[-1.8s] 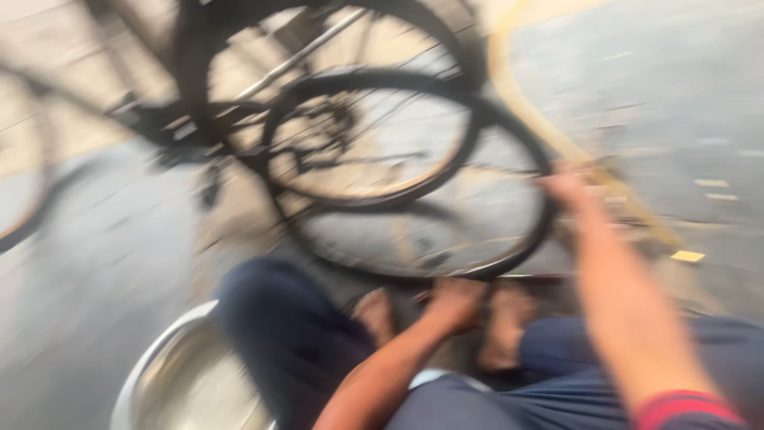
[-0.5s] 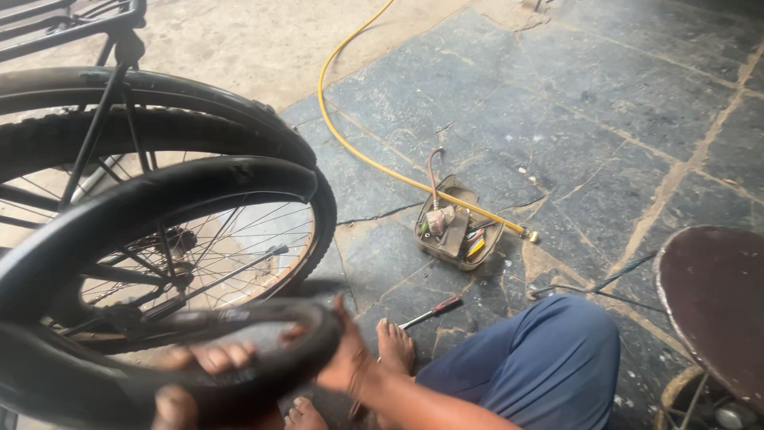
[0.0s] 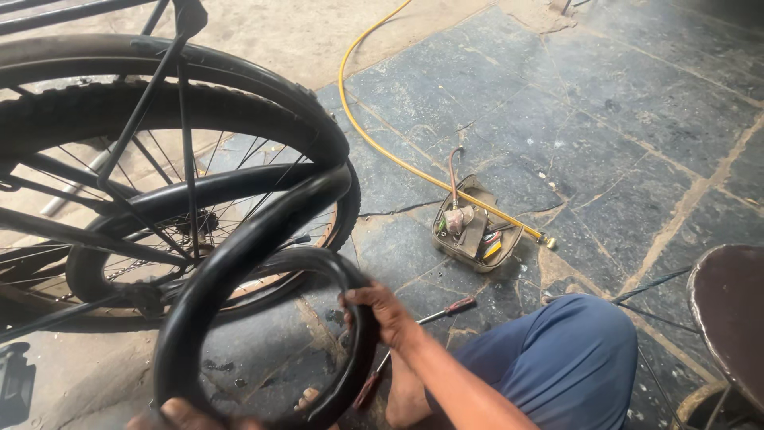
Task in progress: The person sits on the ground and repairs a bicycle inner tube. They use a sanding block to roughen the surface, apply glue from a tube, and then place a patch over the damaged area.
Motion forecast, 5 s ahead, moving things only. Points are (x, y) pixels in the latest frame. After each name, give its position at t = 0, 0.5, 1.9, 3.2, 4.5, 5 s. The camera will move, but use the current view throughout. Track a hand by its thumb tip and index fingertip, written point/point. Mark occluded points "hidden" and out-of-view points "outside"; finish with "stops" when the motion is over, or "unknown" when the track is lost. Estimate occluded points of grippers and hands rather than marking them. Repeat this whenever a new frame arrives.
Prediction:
black bicycle inner tube: (227, 265) (319, 267) (356, 262) (296, 299) (268, 363) (271, 356)
left hand: (246, 364)/(185, 359) (327, 404)/(311, 409) (301, 304)/(282, 298) (344, 335)/(305, 310) outside/(311, 427) outside/(277, 381)
right hand: (350, 293)/(343, 279) (355, 328)/(348, 282) (367, 316)/(366, 315) (310, 209)/(298, 167) (357, 373)/(366, 326) (353, 352)/(356, 317)

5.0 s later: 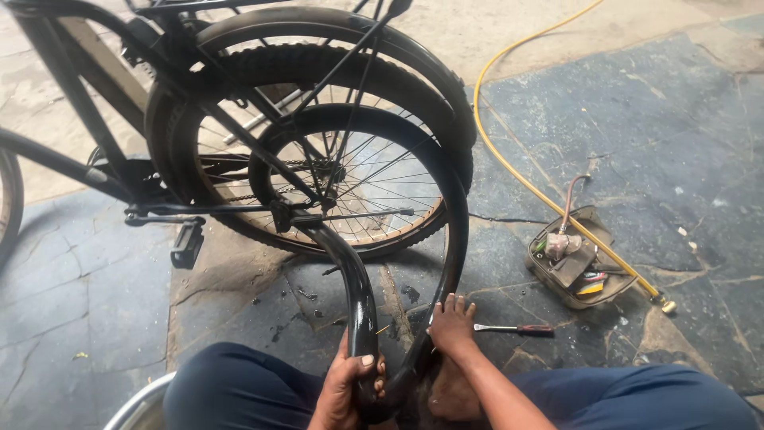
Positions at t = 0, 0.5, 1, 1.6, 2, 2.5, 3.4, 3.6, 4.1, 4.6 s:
black bicycle inner tube: (361, 299) (355, 313) (347, 299) (354, 294) (342, 306) (339, 305) (349, 314) (357, 303) (339, 332) (339, 333)
left hand: (366, 363)/(361, 318) (371, 389)/(348, 333) (387, 383)/(349, 337) (350, 371)/(366, 321) (358, 353)/(320, 320) (348, 385)/(352, 355) (362, 396)/(349, 350) (365, 392)/(348, 343) (347, 396)/(347, 363) (348, 401)/(348, 375)
right hand: (427, 330)/(440, 301) (398, 309)/(399, 304) (328, 286)/(332, 253) (381, 275)/(339, 288) (338, 271)/(339, 273) (369, 314)/(366, 306) (370, 246)/(373, 247) (465, 247)/(462, 240) (604, 251)/(609, 238) (581, 255)/(587, 249)

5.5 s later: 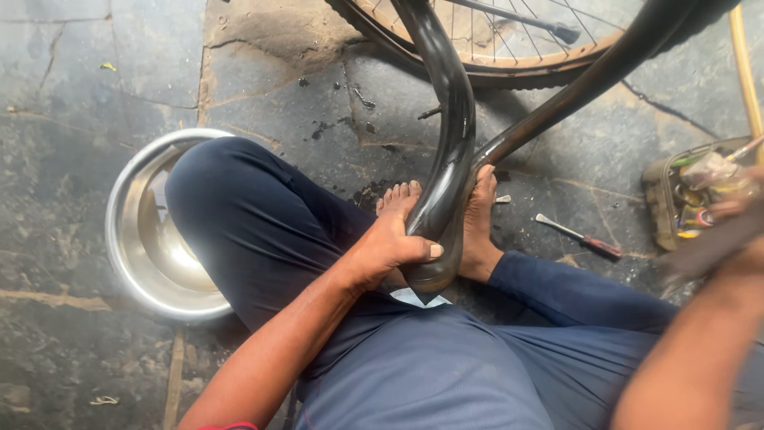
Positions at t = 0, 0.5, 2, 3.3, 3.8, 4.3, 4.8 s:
black bicycle inner tube: (455, 149) (443, 151) (454, 163) (460, 153) (471, 134) (455, 119) (472, 147)
flat brown sanding block: (714, 245) (543, 297) (558, 207) (492, 323) (466, 298) (485, 214) (525, 121)
left hand: (435, 250)/(438, 216) (425, 252)/(437, 219) (424, 264)/(441, 214) (416, 254)/(450, 195) (430, 271)/(459, 210) (435, 279)/(459, 215) (435, 256)/(458, 196)
right hand: (715, 182)/(725, 163) (539, 269)/(565, 208) (545, 164)/(566, 122) (477, 250)/(495, 185) (454, 219)/(470, 163) (476, 142)/(498, 104) (534, 62)/(550, 36)

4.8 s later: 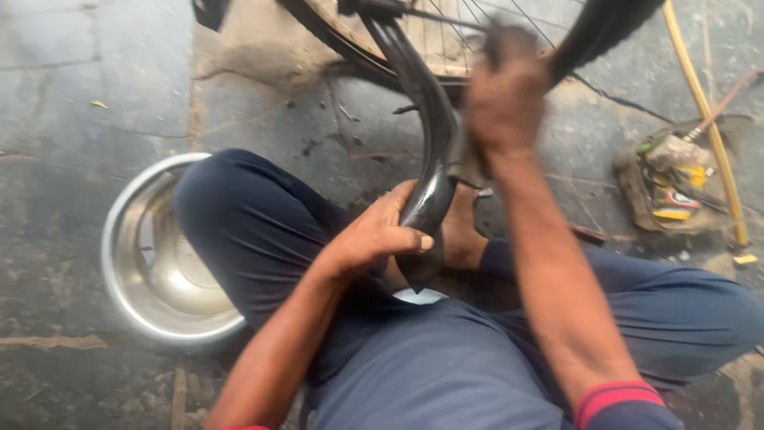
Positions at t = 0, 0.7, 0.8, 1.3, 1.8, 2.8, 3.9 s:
black bicycle inner tube: (439, 143) (437, 153) (458, 154) (444, 153) (442, 132) (443, 146) (436, 156)
flat brown sanding block: (480, 119) (463, 162) (516, 143) (511, 158) (453, 249) (518, 197) (535, 231)
left hand: (419, 237)/(434, 190) (437, 248)/(446, 202) (434, 241)/(446, 197) (419, 240)/(437, 197) (415, 228)/(435, 189) (412, 233)/(428, 183) (420, 234)/(425, 209)
right hand: (480, 74)/(490, 54) (464, 121)/(478, 99) (500, 114)/(518, 90) (501, 123)/(510, 102) (439, 199)/(445, 159) (544, 163)/(492, 131) (539, 195)/(501, 178)

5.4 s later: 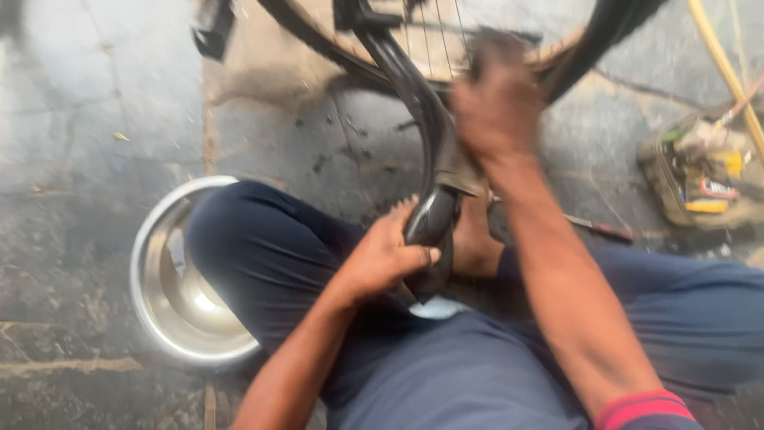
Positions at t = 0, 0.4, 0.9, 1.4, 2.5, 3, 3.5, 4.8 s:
black bicycle inner tube: (432, 137) (435, 141) (447, 140) (440, 138) (400, 133) (431, 138) (426, 135) (406, 139)
flat brown sanding block: (468, 125) (469, 118) (507, 120) (519, 185) (427, 119) (518, 215) (474, 243) (496, 157)
left hand: (433, 250)/(438, 212) (434, 257)/(446, 210) (430, 241)/(439, 198) (426, 235)/(437, 194) (406, 243)/(423, 200) (411, 235)/(428, 191) (406, 235)/(421, 197) (387, 238)/(406, 195)
right hand: (462, 80)/(483, 42) (468, 83)/(479, 56) (491, 85)/(510, 46) (503, 129)/(516, 91) (432, 90)/(446, 56) (504, 184)/(507, 135) (447, 182)/(453, 143) (481, 112)/(484, 84)

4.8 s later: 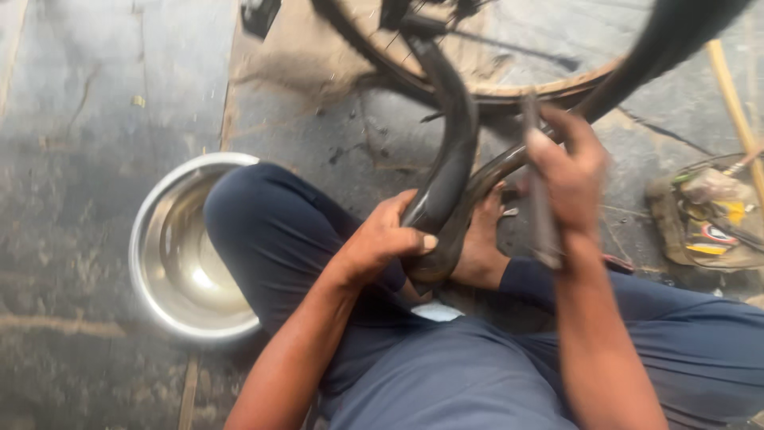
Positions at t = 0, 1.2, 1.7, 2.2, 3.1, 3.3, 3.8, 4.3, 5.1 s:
black bicycle inner tube: (458, 149) (466, 145) (466, 147) (462, 148) (442, 147) (436, 152) (430, 156) (443, 153) (464, 150)
flat brown sanding block: (540, 179) (529, 135) (516, 208) (560, 203) (460, 276) (472, 146) (495, 150) (513, 215) (501, 289)
left hand: (430, 240)/(446, 203) (436, 242)/(453, 201) (441, 248)/(442, 213) (424, 239)/(446, 205) (422, 257)/(444, 213) (418, 254)/(440, 208) (413, 247)/(434, 205) (420, 252)/(441, 207) (435, 250)/(455, 202)
right hand: (533, 134)/(537, 110) (528, 97)/(545, 65) (503, 163)/(520, 131) (555, 157)/(563, 131) (450, 215)/(456, 174) (472, 100)/(487, 76) (486, 121)/(503, 83) (492, 166)/(505, 133) (492, 236)/(503, 191)

